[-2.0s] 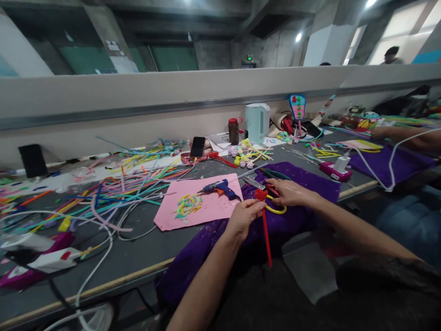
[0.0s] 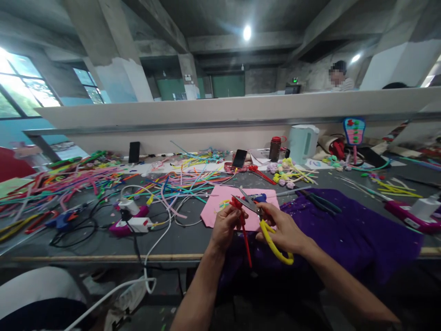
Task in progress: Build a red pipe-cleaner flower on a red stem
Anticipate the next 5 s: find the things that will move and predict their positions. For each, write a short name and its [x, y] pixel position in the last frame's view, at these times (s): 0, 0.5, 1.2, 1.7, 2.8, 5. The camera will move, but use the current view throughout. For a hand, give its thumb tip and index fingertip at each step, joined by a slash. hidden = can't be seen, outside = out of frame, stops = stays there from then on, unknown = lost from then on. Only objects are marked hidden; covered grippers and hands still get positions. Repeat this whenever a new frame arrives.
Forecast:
red pipe-cleaner flower with stem: [243, 228] [245, 229] [244, 230] [240, 228] [261, 216] [267, 228]
scissors with yellow and red handles: [265, 225] [265, 224] [265, 225] [303, 208] [273, 202] [276, 212]
left hand: [241, 211]/[243, 213] [243, 212]/[245, 217] [242, 212]/[244, 216] [236, 209]/[238, 209] [240, 206]/[242, 202] [210, 213]/[211, 210]
right hand: [261, 236]/[255, 209] [259, 234]/[255, 209] [261, 231]/[255, 208] [307, 199]/[291, 194] [257, 209]/[262, 194] [265, 224]/[266, 210]

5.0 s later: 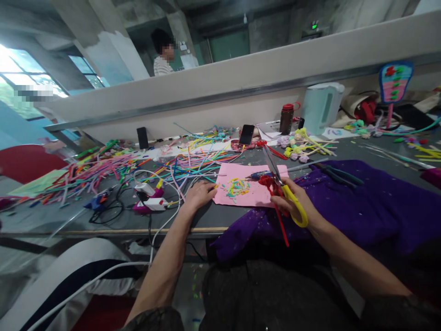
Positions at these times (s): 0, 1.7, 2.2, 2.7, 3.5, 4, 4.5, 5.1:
red pipe-cleaner flower with stem: [275, 204] [219, 194] [207, 187] [212, 175] [243, 157] [234, 158] [227, 158] [226, 140]
scissors with yellow and red handles: [284, 188] [212, 181] [210, 185] [218, 172] [249, 151] [244, 153] [325, 195] [334, 192]
left hand: [217, 191]/[219, 189] [208, 192]/[212, 187] unknown
right hand: [272, 200]/[274, 186] [213, 181]/[210, 176] [211, 184]/[207, 177] [219, 178]/[215, 165] [241, 158]/[241, 146] [236, 160]/[236, 147] [331, 198]/[318, 181] [322, 186]/[315, 175]

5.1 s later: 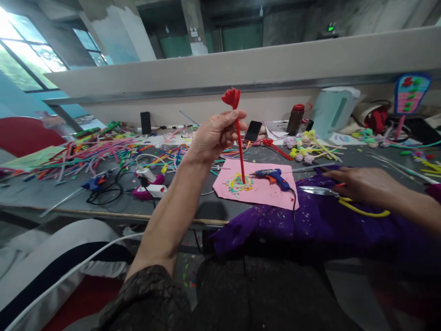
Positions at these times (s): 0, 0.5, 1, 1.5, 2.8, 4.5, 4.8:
red pipe-cleaner flower with stem: [238, 131] [243, 139] [227, 130] [215, 123] [175, 175] [220, 223] [225, 201]
left hand: [236, 112]/[238, 116] [246, 120]/[249, 124] [223, 109]/[230, 112] [210, 106]/[217, 110] [160, 163]/[168, 160] [222, 210]/[224, 210] [225, 189]/[230, 189]
right hand: [327, 189]/[321, 177] [240, 165]/[232, 167] [244, 171]/[238, 182] [240, 156]/[227, 165] [260, 184]/[256, 181] [246, 169]/[246, 171] unknown

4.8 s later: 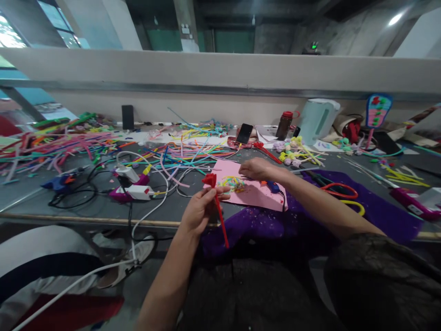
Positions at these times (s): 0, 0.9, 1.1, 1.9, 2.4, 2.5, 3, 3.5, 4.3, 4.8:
red pipe-cleaner flower with stem: [218, 204] [229, 178] [227, 176] [223, 164] [221, 172] [222, 185] [268, 227] [264, 227] [257, 234] [263, 237]
scissors with yellow and red handles: [333, 196] [333, 196] [333, 196] [333, 196] [333, 196] [333, 196] [324, 195] [348, 195] [282, 238] [269, 237]
left hand: [219, 191]/[223, 191] [234, 167]/[235, 170] [232, 161]/[233, 165] [237, 153]/[236, 155] [225, 161]/[228, 163] [227, 171]/[230, 173] [274, 212]/[273, 216] [268, 212]/[267, 215] [255, 213]/[258, 217] [261, 218]/[262, 221]

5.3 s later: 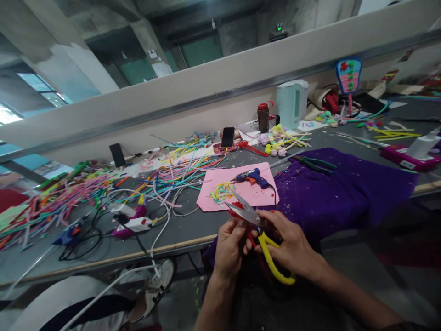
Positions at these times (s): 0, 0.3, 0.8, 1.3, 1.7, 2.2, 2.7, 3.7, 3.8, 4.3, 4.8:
red pipe-cleaner flower with stem: [252, 239] [252, 240] [251, 237] [251, 235] [248, 241] [252, 249] [254, 247] [251, 248] [253, 246] [254, 241] [250, 245]
scissors with yellow and red handles: [263, 234] [262, 234] [262, 235] [263, 235] [274, 231] [266, 237] [266, 237] [276, 227] [271, 222] [262, 220] [275, 232]
right hand: [263, 244]/[258, 214] [263, 243]/[258, 215] [265, 244]/[258, 215] [268, 242]/[258, 215] [269, 242]/[267, 213] [268, 247]/[263, 218] [273, 244]/[263, 219] [266, 242]/[264, 216] [261, 239]/[259, 214] [251, 232]/[250, 215] [265, 245]/[263, 217]

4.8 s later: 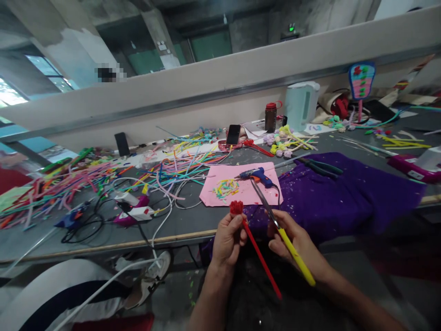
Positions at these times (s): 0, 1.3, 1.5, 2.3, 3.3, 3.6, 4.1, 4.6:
red pipe-cleaner flower with stem: [253, 242] [258, 242] [259, 242] [259, 250] [263, 247] stops
scissors with yellow and red handles: [280, 230] [266, 239] stops
right hand: [268, 242]/[267, 215] [276, 247]/[263, 220] stops

